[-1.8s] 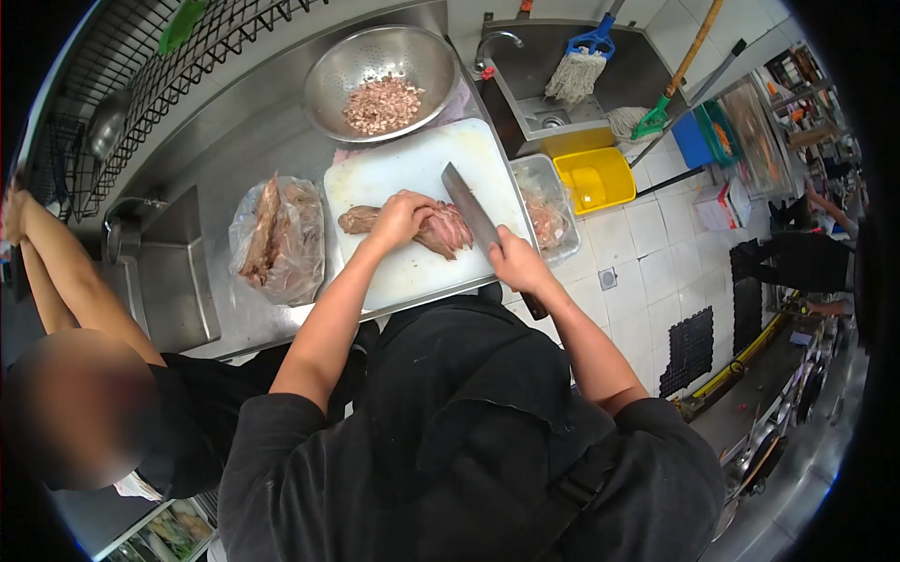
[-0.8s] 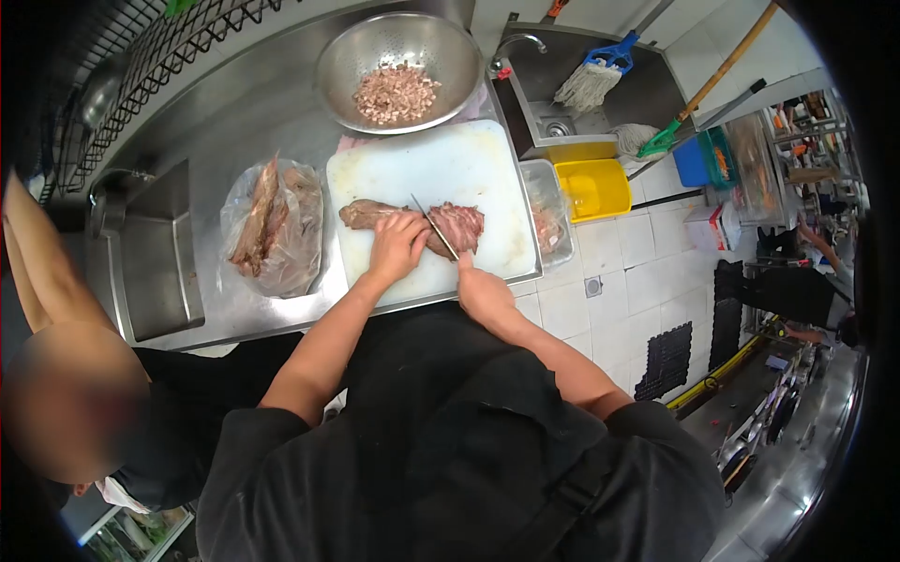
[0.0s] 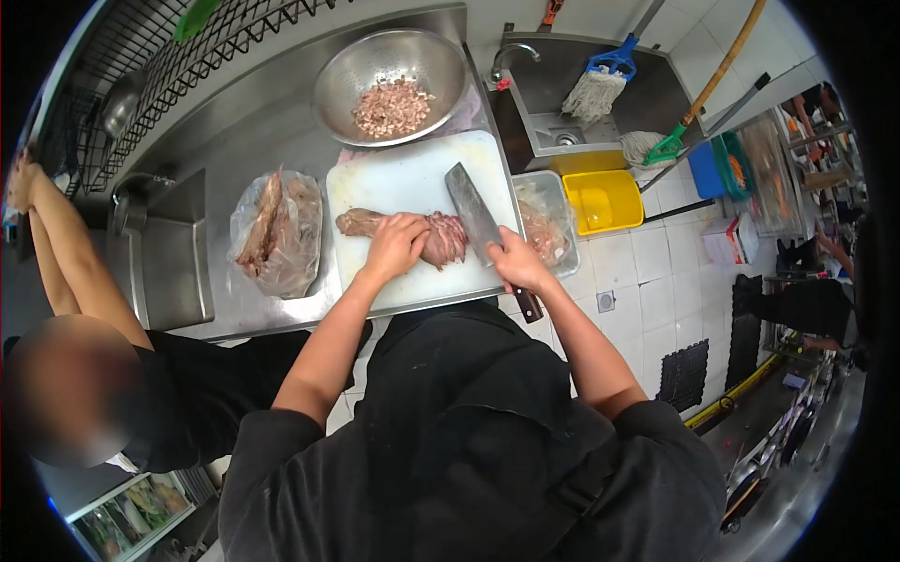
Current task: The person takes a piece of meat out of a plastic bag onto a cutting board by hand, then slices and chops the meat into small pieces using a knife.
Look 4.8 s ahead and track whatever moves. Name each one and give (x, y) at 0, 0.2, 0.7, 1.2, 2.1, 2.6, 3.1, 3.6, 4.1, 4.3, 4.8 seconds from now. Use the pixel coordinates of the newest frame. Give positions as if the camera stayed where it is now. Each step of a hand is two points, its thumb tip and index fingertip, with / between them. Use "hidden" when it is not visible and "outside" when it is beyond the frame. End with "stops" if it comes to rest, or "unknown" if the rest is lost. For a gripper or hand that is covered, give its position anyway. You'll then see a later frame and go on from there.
cleaver with dark wooden handle: (488, 236) (489, 237) (438, 264) (424, 242) (419, 243) (423, 247) (407, 230) (408, 228) (408, 232) (416, 246) (412, 243)
left hand: (425, 232)/(427, 224) (422, 228)/(423, 222) (409, 236)/(408, 230) (406, 235)/(405, 230) (401, 234)/(403, 228) (398, 235)/(402, 229) (395, 234)/(396, 227) (388, 229)/(389, 222) stops
right hand: (487, 241)/(487, 237) (493, 246)/(498, 235) (457, 294)/(460, 284) (444, 268)/(448, 260) (438, 273)/(440, 264) (439, 272)/(440, 262) (430, 252)/(431, 240) (428, 246)/(430, 231) (429, 256)/(433, 245) (437, 271)/(435, 255) (434, 268)/(432, 234)

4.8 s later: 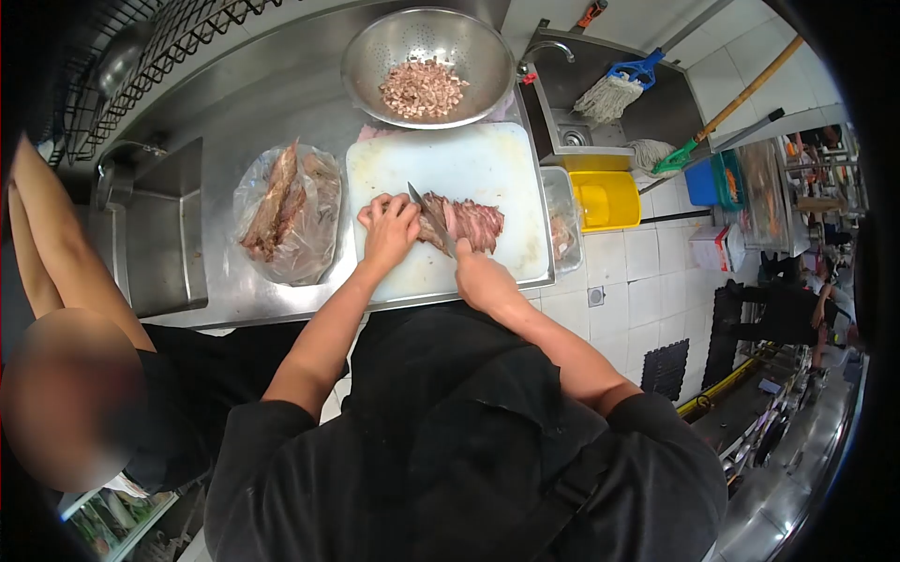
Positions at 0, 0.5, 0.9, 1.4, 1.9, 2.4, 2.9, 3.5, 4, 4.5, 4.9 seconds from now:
cleaver with dark wooden handle: (443, 233) (439, 229) (439, 226) (434, 215) (427, 214) (424, 217) (477, 232) (493, 247) (508, 229) (515, 214) (513, 203)
left hand: (415, 217)/(416, 206) (415, 214)/(414, 203) (411, 215)/(412, 204) (408, 211)/(407, 200) (406, 209)/(405, 200) (405, 208)/(404, 198) (383, 185)/(380, 178) (383, 159)/(369, 126) (442, 203)/(446, 185) (444, 217)/(443, 206) (442, 224)/(444, 204)
right hand: (465, 261)/(464, 225) (459, 255)/(458, 225) (461, 246)/(465, 235) (457, 233)/(458, 202) (450, 230)/(451, 214) (444, 240)/(446, 225) (472, 232)/(473, 228) (497, 239)/(497, 243) (513, 217)/(518, 235) (518, 225)/(524, 216) (520, 219)/(524, 211)

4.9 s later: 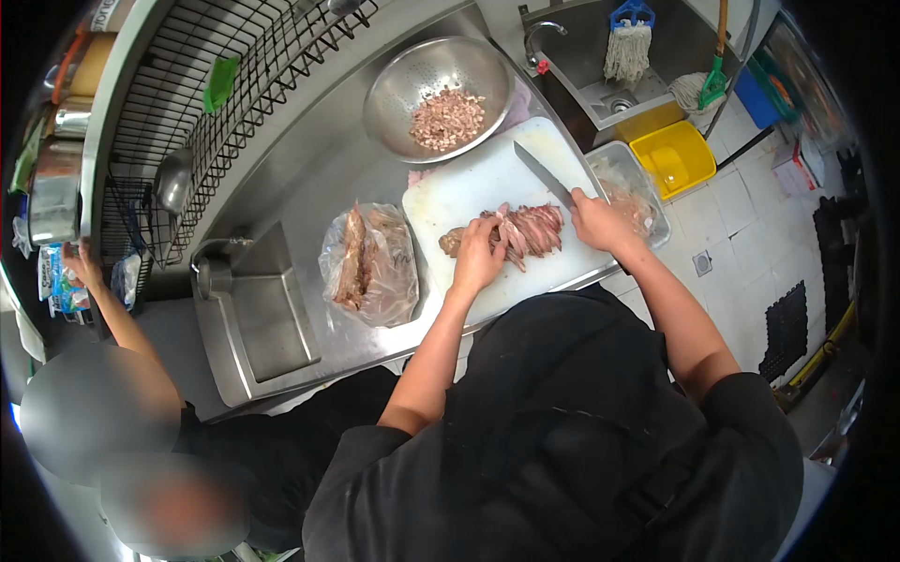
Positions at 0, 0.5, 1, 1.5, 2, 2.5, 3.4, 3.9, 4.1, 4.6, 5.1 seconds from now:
cleaver with dark wooden handle: (562, 194) (558, 196) (558, 195) (557, 195) (555, 196) (541, 209) (566, 202) stops
left hand: (502, 237)/(498, 217) (497, 229)/(506, 213) (492, 233)/(493, 219) (493, 226)/(501, 215) (486, 222)/(493, 215) (504, 232)/(504, 225) (502, 238)/(501, 229) (544, 228)/(526, 196) (561, 232)/(554, 200) (540, 221)/(523, 189) (469, 241)/(459, 221)
right hand: (575, 208)/(576, 198) (578, 217)/(577, 203) (579, 218)/(577, 204) (580, 217)/(577, 204) (577, 218)/(576, 204) (565, 237)/(567, 217) (580, 220)/(585, 202) stops

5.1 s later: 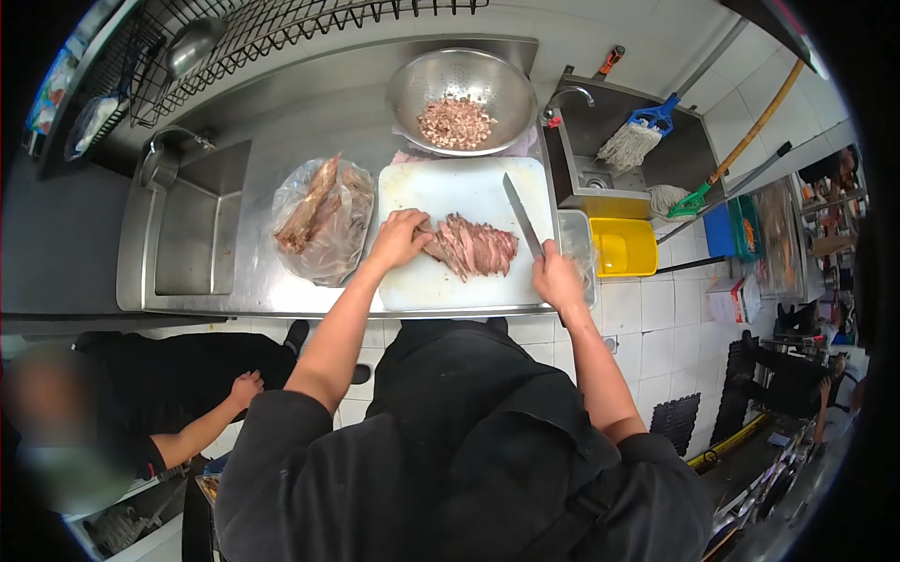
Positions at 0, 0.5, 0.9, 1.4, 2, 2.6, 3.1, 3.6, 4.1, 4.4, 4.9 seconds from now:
cleaver with dark wooden handle: (533, 240) (484, 256) (468, 259) (451, 256) (458, 265) (453, 266) (447, 251) (459, 267) (453, 259) (446, 246) (440, 245)
left hand: (427, 235)/(426, 214) (398, 246)/(395, 232) (426, 266)/(421, 250) (429, 258)/(422, 243) (432, 258)/(434, 246) (429, 251)/(428, 241) (421, 267)/(425, 246) (430, 264)/(433, 242) (429, 263)/(432, 241) (430, 259)/(432, 240) (431, 255)/(431, 240)
right hand: (538, 255)/(544, 250) (496, 275)/(502, 271) (481, 279)/(488, 271) (467, 279)/(470, 252) (478, 298)/(482, 285) (473, 295)/(475, 288) (465, 274)/(470, 260) (484, 297)/(483, 288) (473, 289)/(476, 279) (465, 269)/(466, 259) (457, 272)/(460, 260)

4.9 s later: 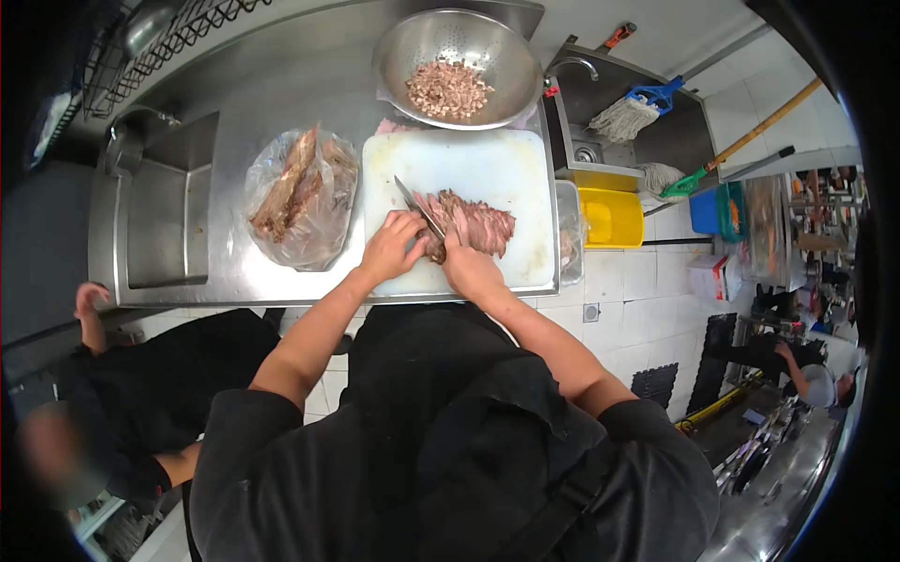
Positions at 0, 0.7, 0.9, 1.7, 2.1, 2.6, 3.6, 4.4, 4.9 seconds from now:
cleaver with dark wooden handle: (433, 226) (433, 230) (439, 237) (448, 250) (422, 220) (449, 256) (424, 229) stops
left hand: (423, 237)/(424, 221) (424, 237)/(422, 224) (424, 235)/(422, 223) (420, 236)/(421, 227) (419, 237)/(420, 229) (415, 239)/(420, 230) (408, 236)/(415, 230) stops
right hand: (452, 255)/(455, 243) (455, 257)/(457, 243) (462, 267)/(463, 252) (475, 280)/(476, 266) (441, 247)/(443, 234) (473, 288)/(475, 273) (443, 256)/(445, 242) (445, 252)/(447, 242) (441, 263)/(442, 253)

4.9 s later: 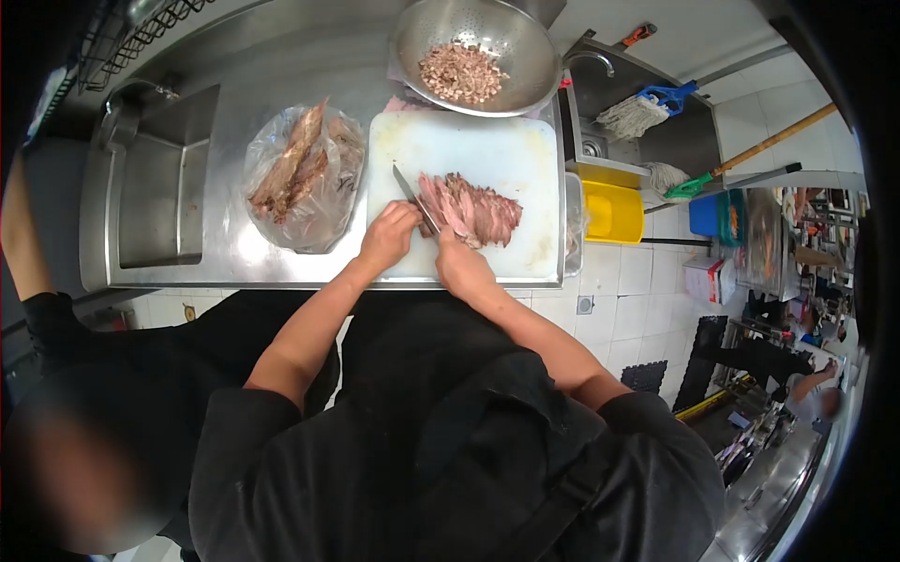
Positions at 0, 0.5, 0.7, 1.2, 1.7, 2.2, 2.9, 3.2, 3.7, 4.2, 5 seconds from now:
cleaver with dark wooden handle: (426, 216) (446, 236) (438, 228) (444, 236) (471, 212) (544, 217) (543, 224) stops
left hand: (411, 219)/(418, 212) (415, 227)/(423, 220) (413, 228)/(421, 220) (411, 227)/(420, 220) (419, 219)/(422, 214) (458, 217)/(455, 177) (481, 219)/(476, 176) (451, 172)/(444, 146) (428, 225)/(413, 201) (421, 217)/(412, 206) (413, 189)/(407, 193)
right hand: (447, 250)/(449, 240) (467, 264)/(468, 246) (459, 267)/(462, 255) (466, 269)/(466, 257) (481, 236)/(489, 214) (550, 237)/(555, 229) (555, 247)/(557, 238) (556, 248)/(556, 237) (552, 246)/(557, 239) (542, 246)/(551, 242) (545, 244)/(551, 237)

